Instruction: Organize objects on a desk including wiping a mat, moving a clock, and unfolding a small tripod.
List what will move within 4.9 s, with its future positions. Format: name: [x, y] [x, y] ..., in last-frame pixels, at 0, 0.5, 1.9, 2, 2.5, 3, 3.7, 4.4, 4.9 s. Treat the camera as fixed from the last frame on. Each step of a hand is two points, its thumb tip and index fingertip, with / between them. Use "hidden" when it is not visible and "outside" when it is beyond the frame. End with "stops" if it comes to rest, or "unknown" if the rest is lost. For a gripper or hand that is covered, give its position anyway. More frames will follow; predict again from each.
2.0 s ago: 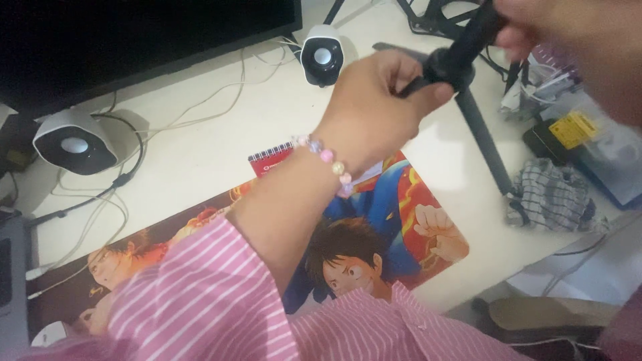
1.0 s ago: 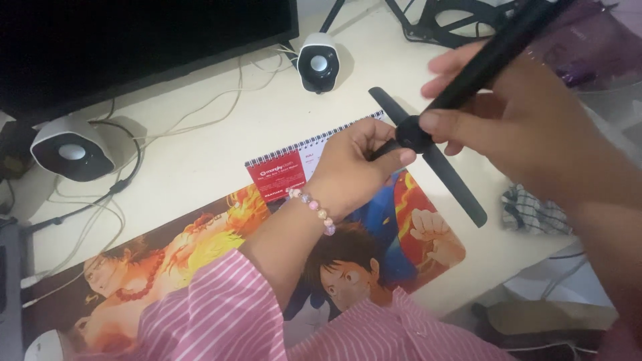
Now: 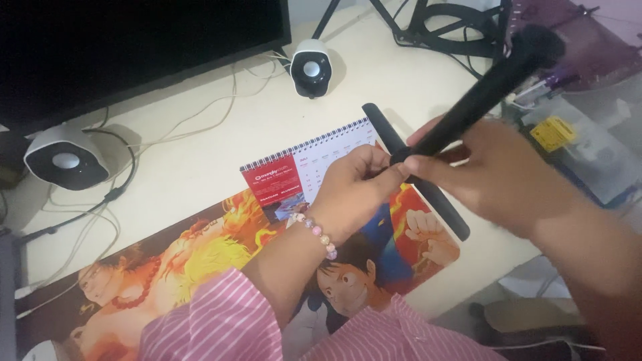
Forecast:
small black tripod: [417, 154] [433, 134] [454, 96] [453, 95] [451, 91] [451, 96] [451, 99] [453, 99] [458, 97]
left hand: [407, 166]/[396, 172] [433, 145]/[408, 154] [451, 96]/[444, 106] [447, 95]/[442, 103] [448, 91]/[441, 99] [446, 97]/[439, 101] [442, 99]/[434, 103] [436, 115]/[419, 95] [449, 142]/[434, 103]
right hand: [410, 164]/[415, 148] [440, 145]/[440, 133] [456, 91]/[457, 88] [455, 87]/[457, 84] [454, 85]/[462, 79] [457, 93]/[459, 88] [456, 96]/[462, 87] [464, 101]/[480, 76] [478, 121]/[498, 93]

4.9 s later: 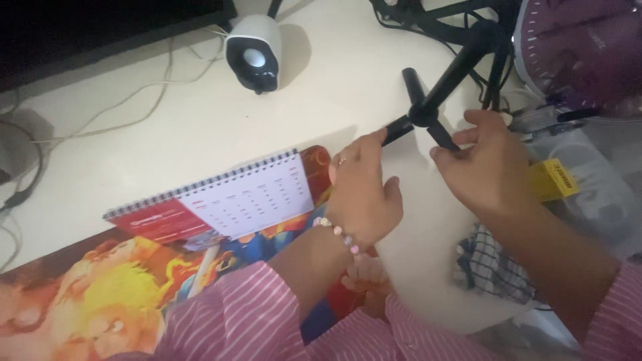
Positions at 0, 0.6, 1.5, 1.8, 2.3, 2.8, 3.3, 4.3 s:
red and white spiral desk calendar: [219, 205] [219, 205] [219, 205] [213, 216] [242, 196] [242, 176] [241, 173] [238, 171]
left hand: [391, 183]/[377, 130] [312, 255]/[311, 194] [110, 265]/[79, 239] [138, 238]/[118, 212] [154, 211]/[151, 188] [151, 190]/[147, 167] [144, 190]/[143, 161] [140, 164]/[158, 159]
right hand: [439, 153]/[472, 117] [373, 202]/[404, 162] [291, 278]/[308, 241] [297, 255]/[315, 216] [295, 199]/[319, 153] [294, 173]/[315, 140] [284, 174]/[315, 122] [271, 172]/[301, 115]

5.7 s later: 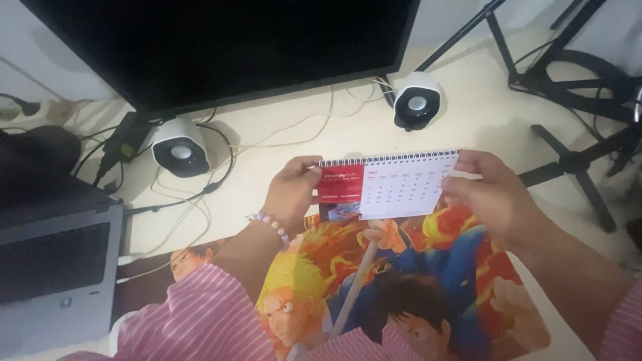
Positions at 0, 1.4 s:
red and white spiral desk calendar: [383, 187] [320, 232]
left hand: [317, 168]/[324, 163] [253, 229]/[257, 221]
right hand: [448, 181]/[456, 163] [389, 211]/[383, 209]

